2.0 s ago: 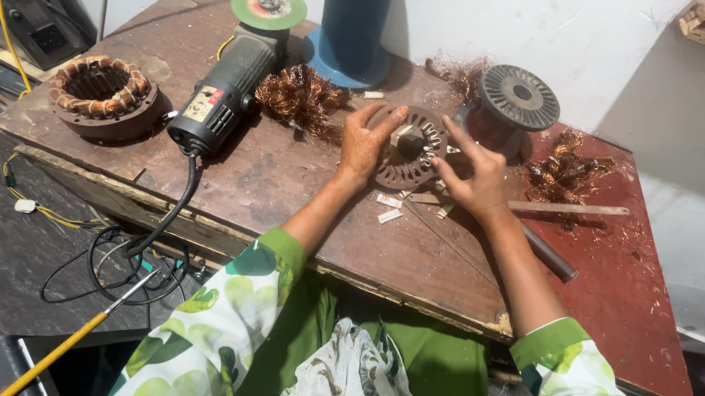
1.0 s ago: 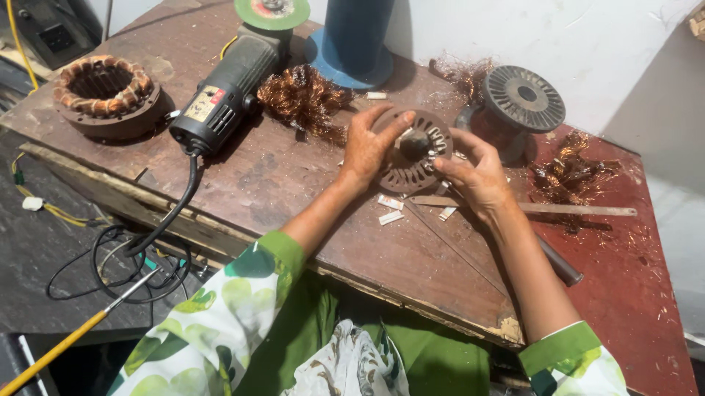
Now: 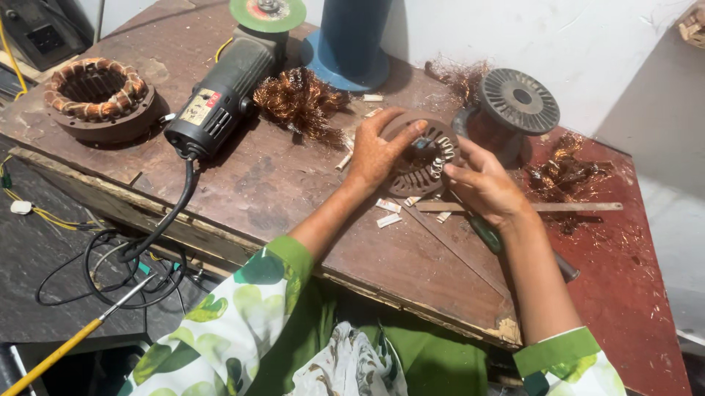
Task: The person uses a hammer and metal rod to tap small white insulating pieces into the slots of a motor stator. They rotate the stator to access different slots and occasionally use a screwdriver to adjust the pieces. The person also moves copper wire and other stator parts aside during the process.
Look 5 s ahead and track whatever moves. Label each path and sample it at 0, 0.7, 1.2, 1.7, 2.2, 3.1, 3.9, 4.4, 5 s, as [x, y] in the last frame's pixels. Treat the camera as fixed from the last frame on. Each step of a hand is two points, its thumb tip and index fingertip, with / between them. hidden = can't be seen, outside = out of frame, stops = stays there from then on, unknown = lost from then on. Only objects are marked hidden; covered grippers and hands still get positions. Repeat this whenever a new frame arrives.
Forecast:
bare slotted motor stator: [420, 155] [418, 150] [420, 150] [419, 150] [460, 154] [467, 172] [464, 152] [455, 171] [452, 164]
light rusty hacksaw blade: [527, 207] [527, 207] [534, 210] [552, 219] [552, 219] [552, 219] [562, 217] [565, 232] [568, 236]
left hand: [421, 128]/[412, 118] [416, 118]/[403, 111] [411, 115]/[398, 111] [414, 114]/[402, 111] [495, 184]/[470, 105] [485, 194]/[475, 118] [467, 177]/[460, 107] [454, 189]/[450, 117] [445, 189]/[436, 107]
right hand: [442, 170]/[435, 135] [436, 159]/[436, 126] [437, 169]/[452, 121] [438, 170]/[453, 125] [488, 168]/[483, 138] [512, 174]/[492, 140] [490, 165]/[488, 132] [495, 186]/[479, 141] [477, 188]/[476, 134]

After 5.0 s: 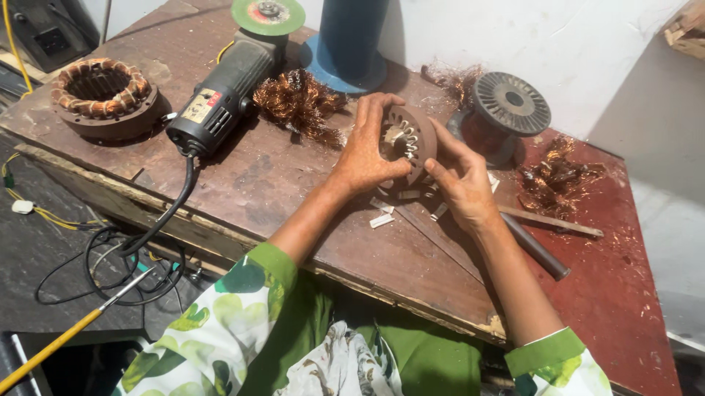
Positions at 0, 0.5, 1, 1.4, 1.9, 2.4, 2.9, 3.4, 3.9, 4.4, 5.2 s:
bare slotted motor stator: [409, 145] [445, 156] [430, 151] [436, 139] [447, 137] [451, 141] [435, 155] [434, 158] [444, 167] stops
light rusty hacksaw blade: [513, 212] [540, 218] [529, 214] [551, 211] stops
left hand: [404, 166]/[396, 98] [454, 175]/[435, 105] [439, 164]/[416, 99] [447, 136]/[426, 108] [462, 134]/[430, 104] [466, 141]/[437, 115] [427, 109]/[417, 127] [426, 109]/[417, 128] [458, 162]/[441, 141] [451, 172]/[443, 133] [447, 172]/[450, 138]
right hand: [423, 162]/[428, 121] [473, 162]/[464, 126] [458, 154]/[451, 122] [460, 153]/[465, 106] [458, 156]/[471, 106] [456, 158]/[469, 115] [468, 139]/[443, 133] [474, 143]/[469, 124] [469, 158]/[457, 147] [454, 169]/[449, 144] [456, 182]/[453, 151]

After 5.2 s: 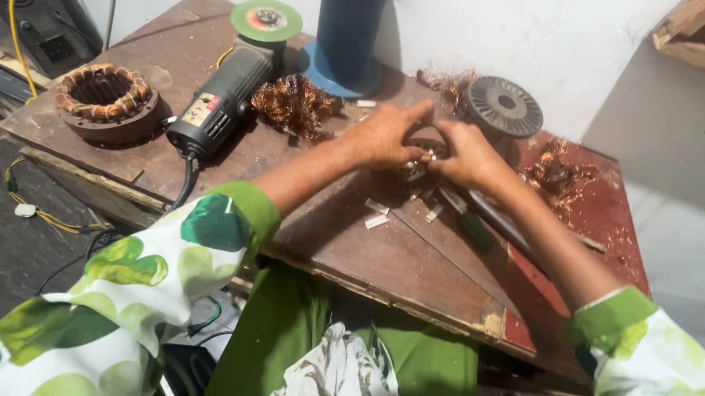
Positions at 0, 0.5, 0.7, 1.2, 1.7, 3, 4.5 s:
bare slotted motor stator: [423, 154] [402, 173] [398, 164] [401, 159] [376, 183] [390, 153] [383, 150]
dark thin hacksaw blade: [446, 256] [446, 256] [446, 256] [446, 256] [446, 256] [424, 191] [415, 188]
left hand: [423, 156]/[426, 125] [406, 180]/[406, 142] [400, 174]/[404, 139] [402, 164]/[402, 126] [372, 192]/[377, 134] [383, 135]/[379, 125] [372, 124]/[386, 114]
right hand: [431, 164]/[430, 137] [408, 192]/[405, 152] [406, 170]/[405, 153] [407, 165]/[410, 144] [374, 198]/[397, 136] [425, 222]/[425, 184] [413, 219]/[413, 185]

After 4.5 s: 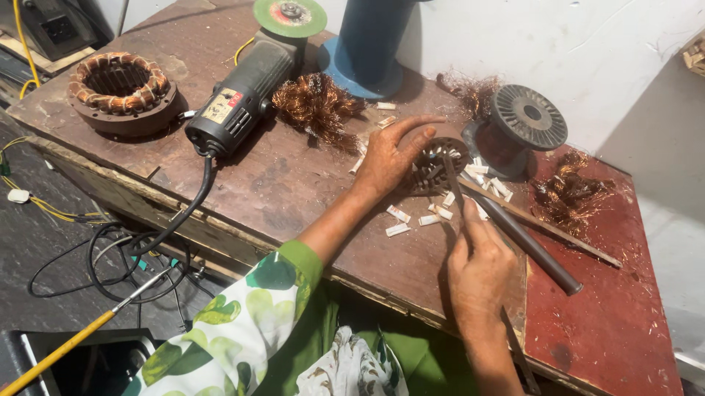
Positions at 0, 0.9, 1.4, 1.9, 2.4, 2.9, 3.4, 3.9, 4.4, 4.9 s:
bare slotted motor stator: [436, 161] [437, 163] [433, 161] [435, 160] [434, 152] [431, 155] [430, 154] [428, 151] stops
dark thin hacksaw blade: [459, 199] [460, 199] [457, 197] [458, 195] [442, 190] [459, 194] [449, 188] [445, 177] [444, 196] [461, 177]
left hand: [431, 134]/[439, 123] [436, 138]/[441, 125] [433, 135]/[438, 123] [435, 136]/[439, 122] [440, 133]/[442, 119] [431, 130]/[423, 123] [433, 129]/[425, 115] [430, 119]/[416, 117] [427, 116]/[420, 111] [424, 119]/[420, 111]
right hand: [464, 234]/[468, 199] [465, 232]/[469, 195] [459, 232]/[465, 194] [459, 227]/[463, 196] [441, 210]/[445, 182] [463, 226]/[470, 202] [445, 216]/[455, 190] [439, 208]/[449, 180] [450, 220]/[455, 208] [460, 199]/[468, 175]

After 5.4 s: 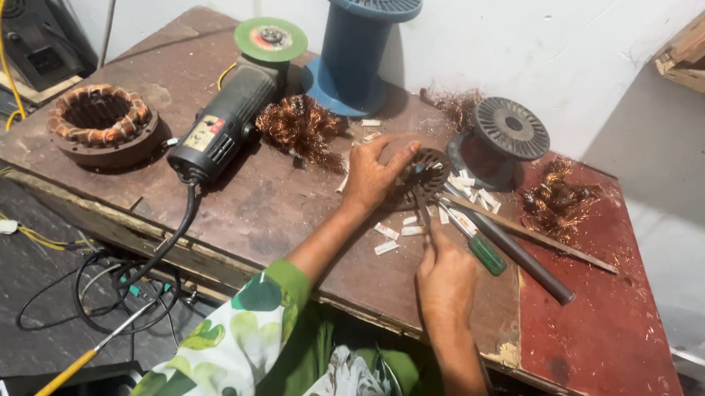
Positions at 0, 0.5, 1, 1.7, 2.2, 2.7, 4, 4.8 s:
dark thin hacksaw blade: [425, 216] [444, 203] [443, 202] [430, 201] [439, 210] [457, 212] [440, 221] [452, 201]
left hand: [415, 149]/[406, 142] [414, 148]/[407, 140] [414, 149]/[408, 141] [413, 148]/[407, 138] [414, 154]/[407, 141] [417, 155]/[415, 142] [424, 161]/[423, 142] [413, 146]/[402, 135]
right hand: [430, 241]/[431, 222] [446, 232]/[455, 214] [446, 232]/[454, 213] [431, 235]/[434, 210] [440, 236]/[449, 217] [462, 239]/[471, 219] [448, 249]/[454, 234] [465, 225]/[469, 204]

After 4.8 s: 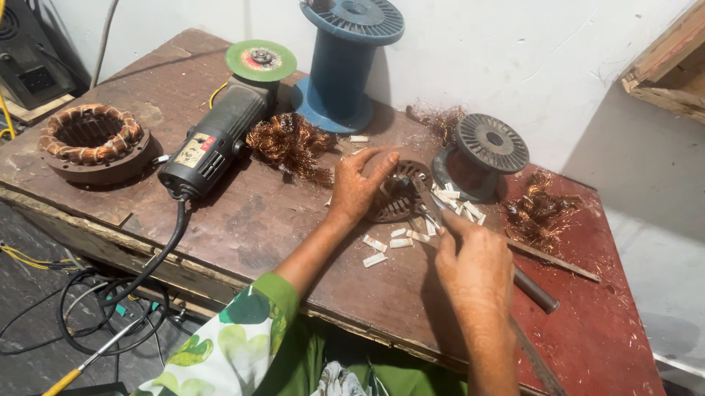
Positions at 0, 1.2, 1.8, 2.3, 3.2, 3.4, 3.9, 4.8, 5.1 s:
dark thin hacksaw blade: [433, 210] [432, 220] [438, 220] [436, 225] [416, 221] [419, 221] [414, 224] [411, 209] [407, 207]
right hand: [446, 233]/[449, 213] [435, 241]/[439, 228] [441, 247]/[447, 233] [441, 249]/[444, 236] [416, 243]/[414, 228] [424, 246]/[426, 230] [422, 251]/[423, 237] [416, 246]/[423, 218] [411, 245]/[415, 218]

